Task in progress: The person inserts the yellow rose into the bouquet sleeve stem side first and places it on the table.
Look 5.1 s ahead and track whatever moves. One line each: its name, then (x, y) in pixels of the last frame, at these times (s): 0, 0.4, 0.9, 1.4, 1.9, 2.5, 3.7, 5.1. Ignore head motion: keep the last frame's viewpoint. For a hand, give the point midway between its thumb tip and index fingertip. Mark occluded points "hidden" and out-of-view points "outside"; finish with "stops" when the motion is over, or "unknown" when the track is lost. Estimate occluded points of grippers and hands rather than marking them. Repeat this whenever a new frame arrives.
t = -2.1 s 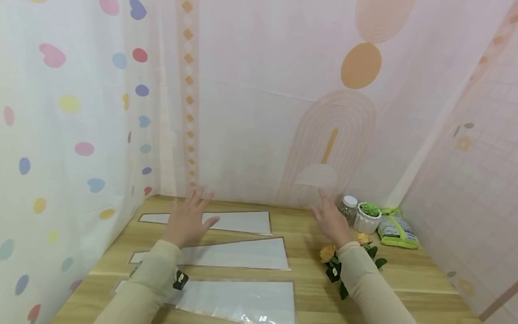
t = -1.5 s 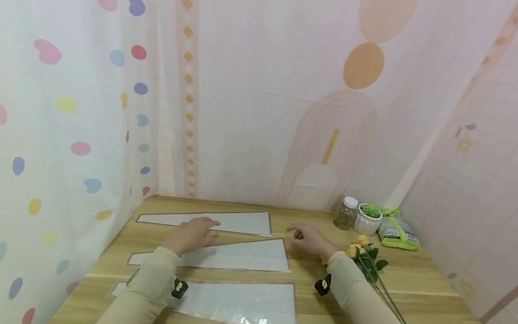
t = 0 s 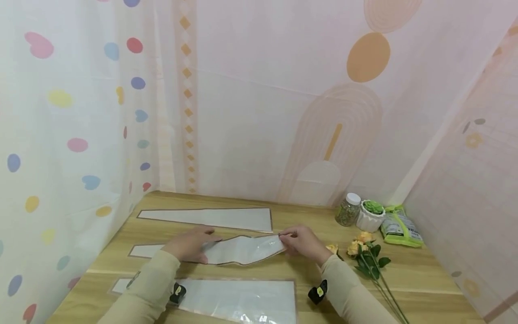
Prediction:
clear bouquet sleeve with brown edge: (227, 251) (228, 253) (229, 248) (230, 249) (250, 240) (251, 240) (207, 231) (202, 239)
left hand: (204, 249) (204, 249) (204, 248) (205, 248) (238, 239) (240, 230) (245, 230) (247, 234)
right hand: (266, 236) (268, 228) (266, 230) (266, 232) (261, 232) (264, 232) (256, 236) (282, 229)

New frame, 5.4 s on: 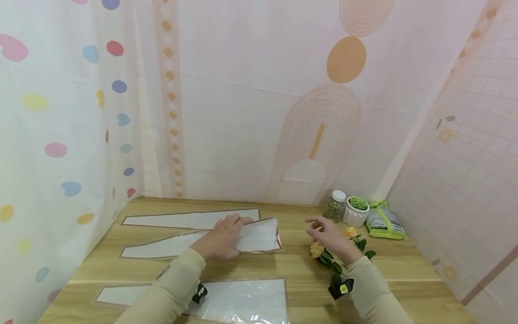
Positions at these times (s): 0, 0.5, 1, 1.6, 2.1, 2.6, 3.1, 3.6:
yellow rose with leafy stem: (329, 260) (329, 260) (330, 264) (332, 263) (333, 247) (334, 228) (345, 203) (350, 197)
right hand: (293, 224) (324, 254) (327, 271) (325, 268) (322, 251) (321, 229) (330, 204) (335, 193)

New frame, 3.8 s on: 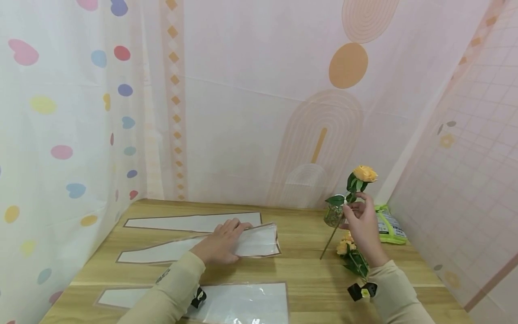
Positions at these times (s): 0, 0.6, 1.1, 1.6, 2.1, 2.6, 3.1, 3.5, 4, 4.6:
yellow rose with leafy stem: (350, 199) (348, 196) (346, 193) (343, 193) (343, 192) (336, 193) (328, 195) (327, 196) (326, 197) (323, 200)
right hand: (336, 197) (334, 194) (332, 192) (331, 191) (330, 191) (322, 192) (315, 194) (314, 194) (315, 196) (312, 198)

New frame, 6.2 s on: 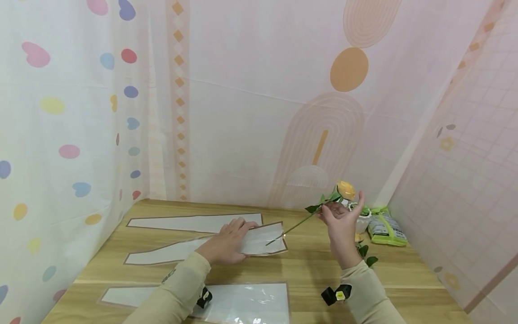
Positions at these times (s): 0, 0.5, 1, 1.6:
yellow rose with leafy stem: (321, 205) (319, 207) (315, 210) (312, 215)

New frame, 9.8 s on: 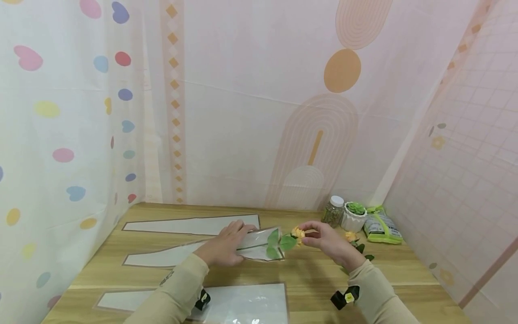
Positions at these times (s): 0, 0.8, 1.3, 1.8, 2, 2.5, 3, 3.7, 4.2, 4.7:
yellow rose with leafy stem: (275, 243) (272, 244) (269, 245) (266, 245) (266, 246) (262, 246) (260, 247) (259, 246) (255, 247) (253, 247)
right hand: (288, 233) (284, 233) (282, 233) (280, 232) (280, 232) (275, 235) (273, 237) (270, 239) (269, 240) (266, 238)

